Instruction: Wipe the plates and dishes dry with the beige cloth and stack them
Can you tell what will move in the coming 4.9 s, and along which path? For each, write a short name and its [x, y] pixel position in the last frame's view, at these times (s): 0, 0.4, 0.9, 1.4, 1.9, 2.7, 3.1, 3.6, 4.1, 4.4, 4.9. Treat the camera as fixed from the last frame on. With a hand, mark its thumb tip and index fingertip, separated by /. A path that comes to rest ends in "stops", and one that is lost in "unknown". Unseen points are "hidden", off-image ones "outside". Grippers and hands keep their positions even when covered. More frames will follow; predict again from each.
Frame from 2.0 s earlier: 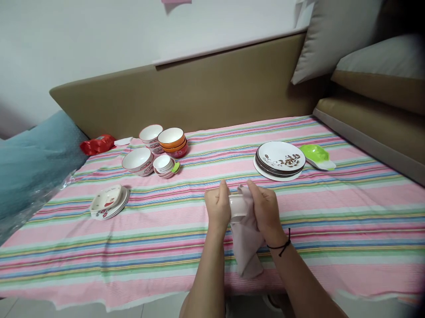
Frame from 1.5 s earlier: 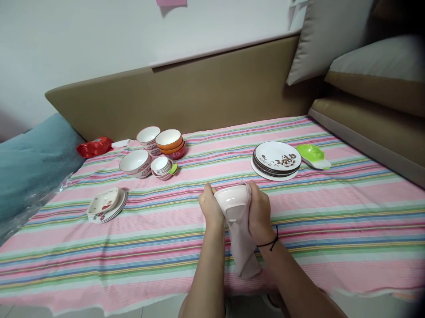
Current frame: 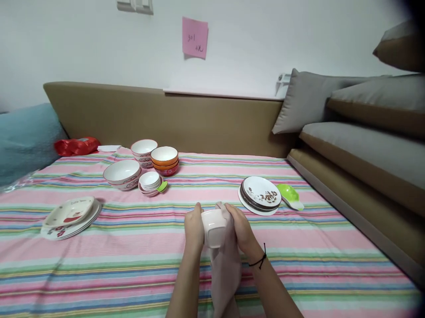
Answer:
small pink cat dish: [214, 228] [209, 229] [212, 229] [216, 217] [213, 216] [220, 209] [221, 212] [214, 213] [217, 214] [211, 214] [213, 215]
beige cloth: [226, 269] [221, 259] [227, 258] [228, 252] [226, 251] [219, 248] [223, 250] [220, 251] [221, 251] [220, 254] [220, 254]
left hand: [200, 204]/[200, 219] [194, 205]/[194, 222] [195, 208]/[198, 219] [203, 201]/[210, 205] [208, 202]/[205, 199] [215, 204]/[212, 199] [227, 213]/[220, 200] [212, 204]/[204, 198] [217, 207]/[210, 200] [204, 201]/[200, 200] [206, 202]/[204, 199]
right hand: [226, 205]/[219, 207] [221, 206]/[213, 211] [225, 215]/[217, 214] [232, 215]/[227, 210] [224, 219]/[218, 213] [232, 205]/[228, 207] [242, 203]/[234, 213] [228, 207]/[225, 207] [234, 204]/[227, 205] [222, 212]/[217, 213] [221, 216]/[220, 217]

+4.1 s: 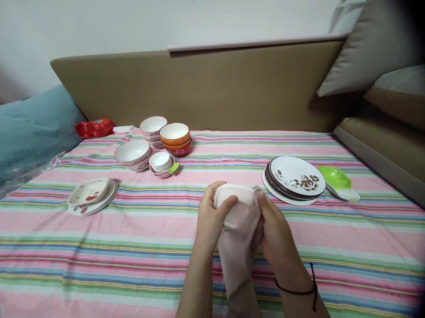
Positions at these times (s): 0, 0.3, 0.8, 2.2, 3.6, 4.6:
small pink cat dish: [234, 202] [227, 203] [229, 203] [239, 215] [227, 204] [241, 194]
beige cloth: [239, 250] [239, 257] [238, 256] [244, 261] [241, 228] [248, 236]
left hand: [235, 195]/[225, 184] [218, 187]/[213, 183] [220, 187]/[218, 183] [219, 187]/[227, 204] [226, 193]/[232, 196] [229, 193]/[238, 207]
right hand: [259, 192]/[248, 191] [242, 202]/[234, 202] [240, 207]/[238, 207] [260, 198]/[249, 197] [238, 212]/[226, 193] [258, 193]/[252, 176]

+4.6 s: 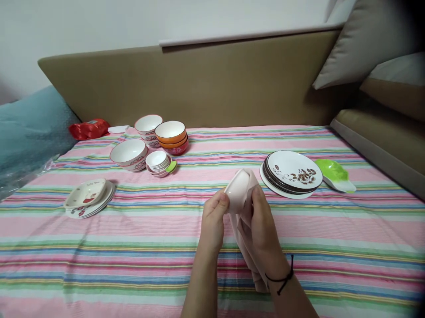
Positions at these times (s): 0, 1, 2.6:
small pink cat dish: [238, 191] [250, 198] [232, 197]
beige cloth: [246, 231] [255, 249] [238, 232]
left hand: [226, 190]/[235, 204] [272, 217]/[271, 192] [235, 196]/[246, 195]
right hand: [255, 189]/[249, 172] [261, 187]/[253, 191] [239, 197]/[236, 178]

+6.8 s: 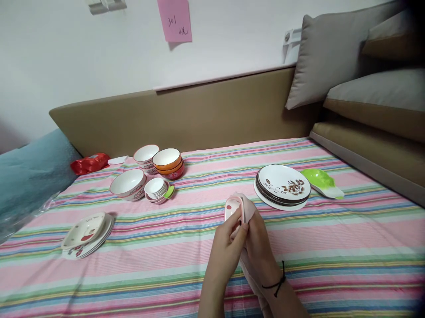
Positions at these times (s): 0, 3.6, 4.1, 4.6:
small pink cat dish: [234, 213] [241, 213] [247, 217] [249, 221]
left hand: [248, 222]/[251, 208] [255, 223]/[255, 203] [260, 246]/[276, 231] [270, 253]/[273, 220]

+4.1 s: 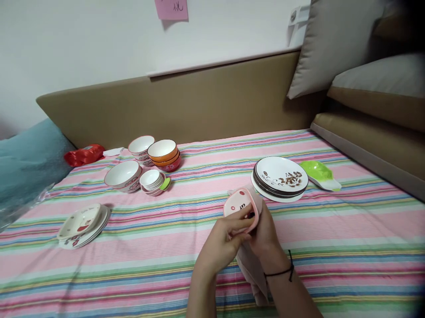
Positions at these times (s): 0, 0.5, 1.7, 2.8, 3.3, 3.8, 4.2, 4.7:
small pink cat dish: [240, 208] [243, 213] [238, 211] [222, 208] [227, 205] [227, 197] [246, 202] [241, 206]
beige cloth: [251, 261] [253, 263] [249, 262] [234, 234] [237, 239] [244, 249] [249, 255] [247, 256]
left hand: [252, 237]/[269, 223] [262, 244]/[267, 212] [252, 231]/[262, 211] [219, 204]/[225, 216] [220, 204]/[228, 216] [236, 211]/[244, 199] [239, 220]/[257, 214] [219, 200]/[231, 202]
right hand: [249, 194]/[237, 198] [252, 191]/[240, 203] [249, 194]/[239, 204] [236, 210]/[229, 191] [242, 202]/[234, 186] unknown

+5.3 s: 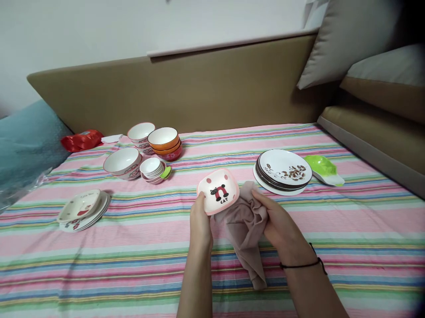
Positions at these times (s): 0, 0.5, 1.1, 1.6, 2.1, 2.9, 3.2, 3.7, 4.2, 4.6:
small pink cat dish: [218, 192] [222, 190] [206, 198] [212, 196] [215, 198] [207, 192] [212, 194] [209, 191] [224, 193] [217, 199]
beige cloth: [246, 229] [241, 233] [221, 205] [224, 208] [227, 211] [224, 215] [226, 201] [225, 202] [245, 239] [244, 241]
left hand: [206, 191]/[213, 191] [216, 195]/[221, 192] [191, 187]/[216, 181] [202, 187]/[220, 181] [203, 187]/[221, 184] [204, 187]/[213, 182] [200, 186]/[217, 180] [205, 186]/[208, 176] [211, 185]/[215, 177] [201, 185]/[208, 184]
right hand: [251, 190]/[247, 187] [245, 186]/[231, 183] [219, 208]/[209, 197] unknown

